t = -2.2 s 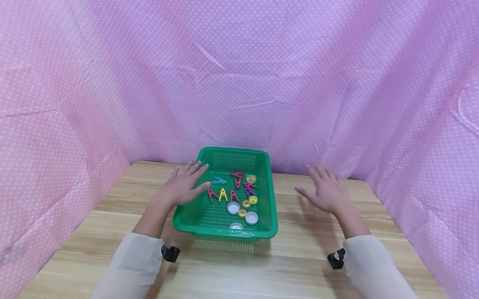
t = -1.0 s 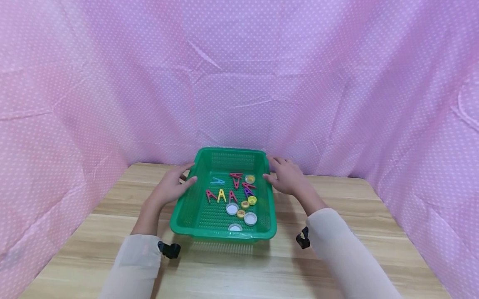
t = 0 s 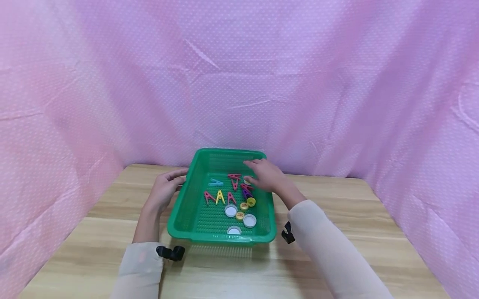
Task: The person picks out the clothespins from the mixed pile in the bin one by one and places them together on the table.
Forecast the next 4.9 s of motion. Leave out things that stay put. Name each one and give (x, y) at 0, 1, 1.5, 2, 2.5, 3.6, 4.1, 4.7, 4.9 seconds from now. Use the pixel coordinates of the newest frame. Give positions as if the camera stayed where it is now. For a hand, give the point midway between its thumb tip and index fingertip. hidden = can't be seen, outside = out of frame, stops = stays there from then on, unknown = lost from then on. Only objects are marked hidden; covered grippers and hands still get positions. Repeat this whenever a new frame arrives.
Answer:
red clothespin: (246, 188) (246, 188) (242, 187) (238, 187) (233, 190) (234, 192) (233, 190) (233, 183) (234, 179)
right hand: (242, 171) (232, 179) (235, 187) (234, 193) (230, 194) (233, 197) (234, 195) (232, 188) (233, 185)

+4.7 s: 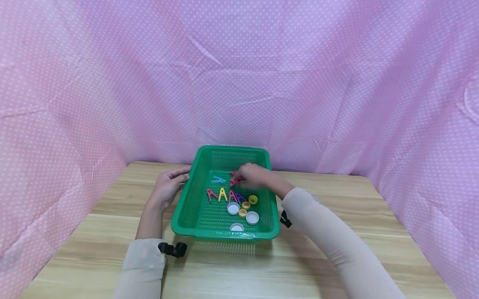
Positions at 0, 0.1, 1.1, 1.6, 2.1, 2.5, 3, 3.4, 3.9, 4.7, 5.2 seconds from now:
red clothespin: (236, 180) (237, 177) (258, 166) (281, 162) (302, 166) (312, 170) (322, 179) (329, 184) (340, 188) stops
right hand: (234, 185) (236, 183) (258, 170) (280, 167) (301, 169) (310, 175) (320, 183) (328, 187) (338, 190) (339, 192) (339, 184)

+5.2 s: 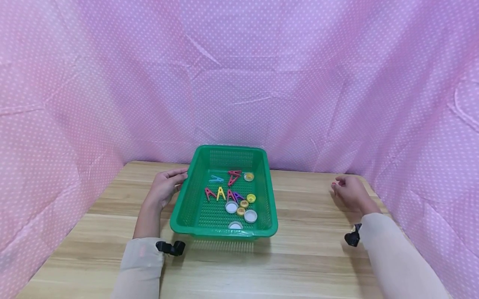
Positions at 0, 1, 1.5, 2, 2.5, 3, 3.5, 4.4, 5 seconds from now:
right hand: (335, 183) (301, 165) (283, 161) (263, 164) (246, 177) (235, 189) (232, 196) stops

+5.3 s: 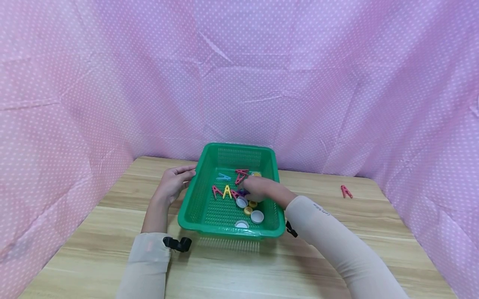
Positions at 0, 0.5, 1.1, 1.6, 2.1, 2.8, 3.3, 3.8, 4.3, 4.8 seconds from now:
purple clothespin: (243, 193) (243, 193) (240, 190) (238, 186) (241, 176) (268, 166) (293, 168) (318, 173) (330, 181) (333, 189)
right hand: (238, 197) (240, 198) (238, 192) (234, 189) (240, 180) (266, 170) (292, 171) (317, 176) (330, 185) (332, 193)

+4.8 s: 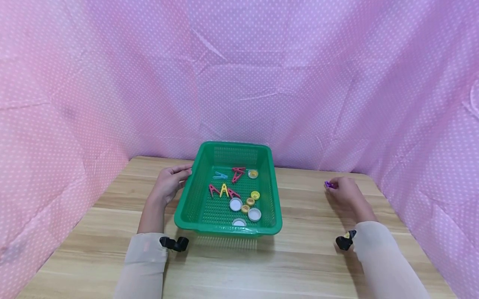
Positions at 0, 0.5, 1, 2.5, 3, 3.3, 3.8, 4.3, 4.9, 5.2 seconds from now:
right hand: (328, 189) (328, 192) (326, 190) (326, 172) (301, 162) (283, 162) (259, 171) (245, 180) (235, 191) (231, 193)

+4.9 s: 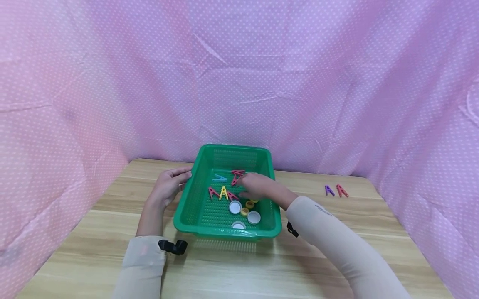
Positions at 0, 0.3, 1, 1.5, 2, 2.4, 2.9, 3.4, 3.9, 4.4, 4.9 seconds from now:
red clothespin: (233, 196) (233, 196) (231, 196) (234, 196) (236, 196) (237, 196) (234, 192) (236, 185) (244, 174) (267, 164) (293, 165)
right hand: (234, 193) (230, 196) (229, 204) (236, 203) (233, 202) (233, 201) (231, 197) (233, 190) (243, 177) (265, 167) (290, 167)

